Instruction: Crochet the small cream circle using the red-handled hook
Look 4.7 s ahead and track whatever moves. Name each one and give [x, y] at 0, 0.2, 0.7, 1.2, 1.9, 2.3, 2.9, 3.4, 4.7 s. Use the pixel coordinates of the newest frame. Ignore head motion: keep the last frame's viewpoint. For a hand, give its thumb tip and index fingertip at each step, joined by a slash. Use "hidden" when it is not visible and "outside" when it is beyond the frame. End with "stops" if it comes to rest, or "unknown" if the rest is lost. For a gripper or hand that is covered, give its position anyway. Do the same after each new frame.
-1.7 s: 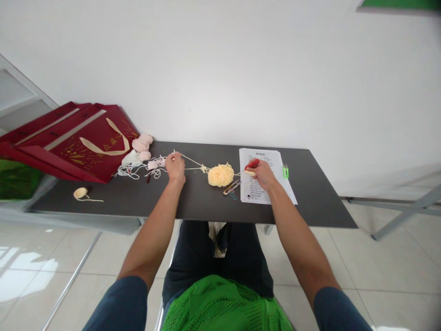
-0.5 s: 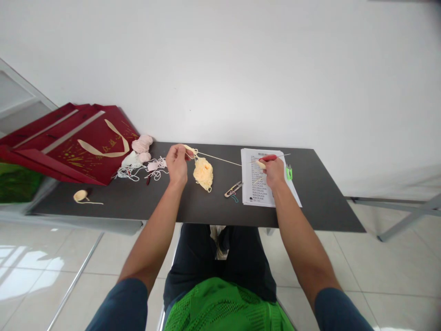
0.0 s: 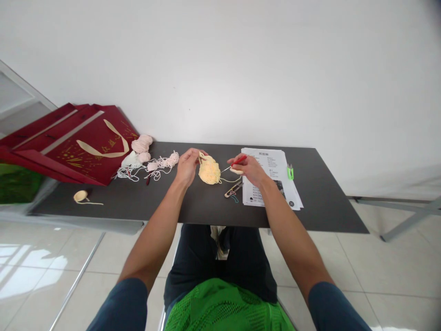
pale yellow yarn ball: [209, 171] [210, 171] [209, 170] [212, 169] [212, 169] [212, 169] [214, 171] [208, 180] [208, 182]
red-handled crochet hook: [238, 160] [229, 162] [249, 157] [261, 156] [261, 157] [267, 159] [267, 158] [268, 158] hidden
small cream crocheted circle: [236, 171] [228, 175] [250, 166] [258, 163] [258, 163] [263, 162] [265, 162] [265, 161] hidden
left hand: [199, 149]/[202, 157] [201, 147]/[205, 153] [184, 149]/[185, 151] [187, 168]/[189, 164] [205, 145]/[205, 151] [177, 151]/[180, 156] [222, 166]/[221, 164] [204, 144]/[207, 147] [214, 157]/[213, 161]
right hand: [232, 167]/[237, 163] [222, 172]/[226, 167] [244, 160]/[247, 159] [254, 155]/[259, 157] [255, 157]/[260, 157] [264, 156]/[266, 159] stops

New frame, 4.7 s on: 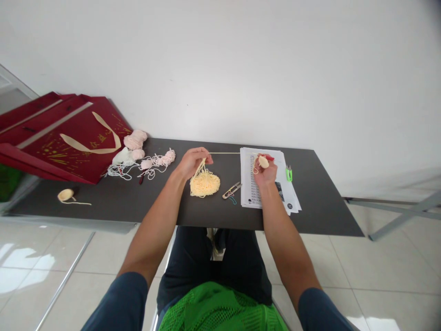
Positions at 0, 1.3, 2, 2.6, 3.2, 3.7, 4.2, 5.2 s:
pale yellow yarn ball: [205, 185] [205, 185] [205, 185] [202, 174] [197, 167] [193, 174] [196, 172] [196, 172]
red-handled crochet hook: hidden [257, 158] [231, 168] [258, 157] [266, 157] [265, 157] [265, 156] [231, 166]
small cream crocheted circle: hidden [255, 164] [233, 181] [261, 165] [267, 162] [267, 161] [267, 162] [233, 178]

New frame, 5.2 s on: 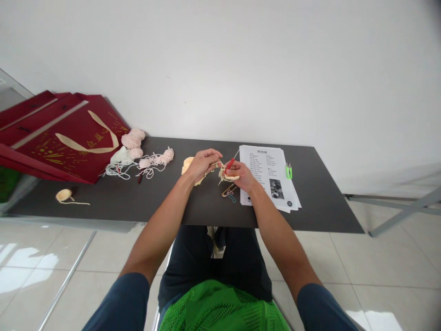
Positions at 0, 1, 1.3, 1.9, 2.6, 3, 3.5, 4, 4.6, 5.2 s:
pale yellow yarn ball: [192, 170] [192, 170] [192, 170] [192, 170] [207, 172] [188, 171] stops
red-handled crochet hook: [229, 164] [232, 165] [249, 159] [241, 159] [236, 161] [233, 163] [239, 162] [239, 161] [254, 157] [247, 167]
small cream crocheted circle: [232, 177] [234, 177] [253, 170] [242, 170] [238, 173] [235, 172] [242, 170] [241, 170] [256, 165] [250, 173]
left hand: [221, 158]/[222, 158] [199, 141]/[197, 145] unknown
right hand: [226, 172]/[225, 167] [227, 174]/[227, 170] [244, 162]/[244, 161] [237, 164]/[234, 155] [231, 167]/[232, 163] [229, 168]/[230, 165] [235, 165]/[237, 162] [235, 166]/[234, 163] [249, 160]/[248, 159] [246, 175]/[245, 168]

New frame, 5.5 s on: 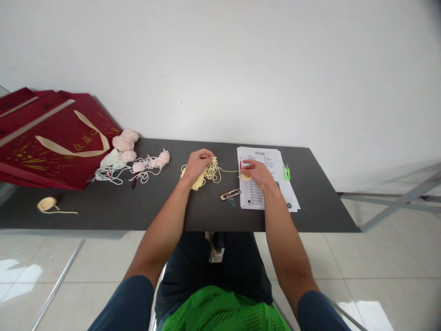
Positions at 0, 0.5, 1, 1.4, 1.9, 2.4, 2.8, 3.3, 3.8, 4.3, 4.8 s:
red-handled crochet hook: [242, 165] [242, 166] [239, 159] [237, 154] [245, 152] [238, 151] [244, 152] [254, 147] [258, 146] [242, 154] [241, 153]
small cream crocheted circle: [245, 176] [253, 169] [240, 164] [226, 157] [230, 160] [229, 161] [236, 159] [249, 155] [257, 155] [237, 164] [236, 161]
left hand: [212, 162]/[213, 158] [202, 158]/[205, 155] [245, 164]/[243, 155] [227, 151]/[228, 150] [233, 154]/[232, 149] [231, 158]/[226, 149] [231, 163]/[233, 151] [228, 164]/[231, 156] [204, 163]/[211, 153] [235, 162]/[233, 158] [228, 160]/[229, 158]
right hand: [240, 171]/[241, 163] [249, 163]/[241, 156] [240, 159]/[245, 151] [242, 155]/[243, 152] [241, 149]/[239, 152] [231, 153]/[233, 151] [238, 152]/[241, 152] [251, 147]/[253, 147] [257, 147]/[258, 146] [239, 156]/[240, 155] [240, 149]/[238, 152]

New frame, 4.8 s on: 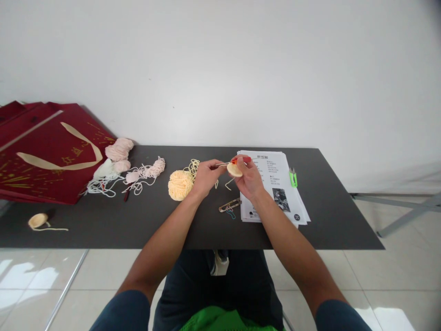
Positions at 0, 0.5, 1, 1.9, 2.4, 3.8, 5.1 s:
red-handled crochet hook: [239, 161] [245, 160] [245, 161] [241, 165] [241, 165] [244, 163] [246, 169]
small cream crocheted circle: [234, 170] [238, 170] [237, 170] [230, 172] [227, 172] [223, 173] [220, 170]
left hand: [226, 169]/[227, 166] [214, 169]/[216, 149] [215, 167]/[213, 145] [227, 165]/[231, 159] [229, 164]/[221, 152] [224, 167]/[219, 152] [218, 163]/[213, 153]
right hand: [238, 157]/[237, 160] [236, 163]/[242, 161] [236, 164]/[241, 162] [233, 163]/[236, 163] [230, 164]/[233, 162] [237, 162]/[240, 164] [234, 168]/[237, 168]

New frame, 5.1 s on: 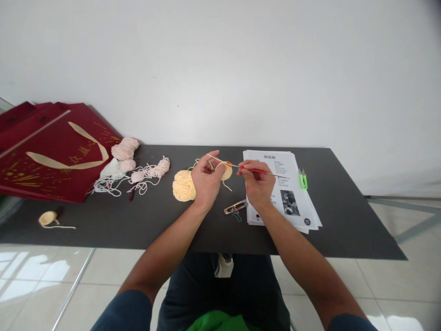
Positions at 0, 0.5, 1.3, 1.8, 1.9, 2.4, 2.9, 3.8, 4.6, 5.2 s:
red-handled crochet hook: [254, 170] [250, 183] [251, 169] [253, 167] [254, 166] [252, 163] [256, 165] [248, 184] [252, 165] [256, 166]
right hand: [241, 169]/[244, 169] [236, 177]/[235, 175] [240, 168]/[243, 165] [243, 168]/[248, 166] [244, 166]/[248, 165] [246, 163]/[248, 163] [247, 165]/[252, 165] [235, 179]/[234, 176] [241, 166]/[245, 164] [243, 167]/[247, 166]

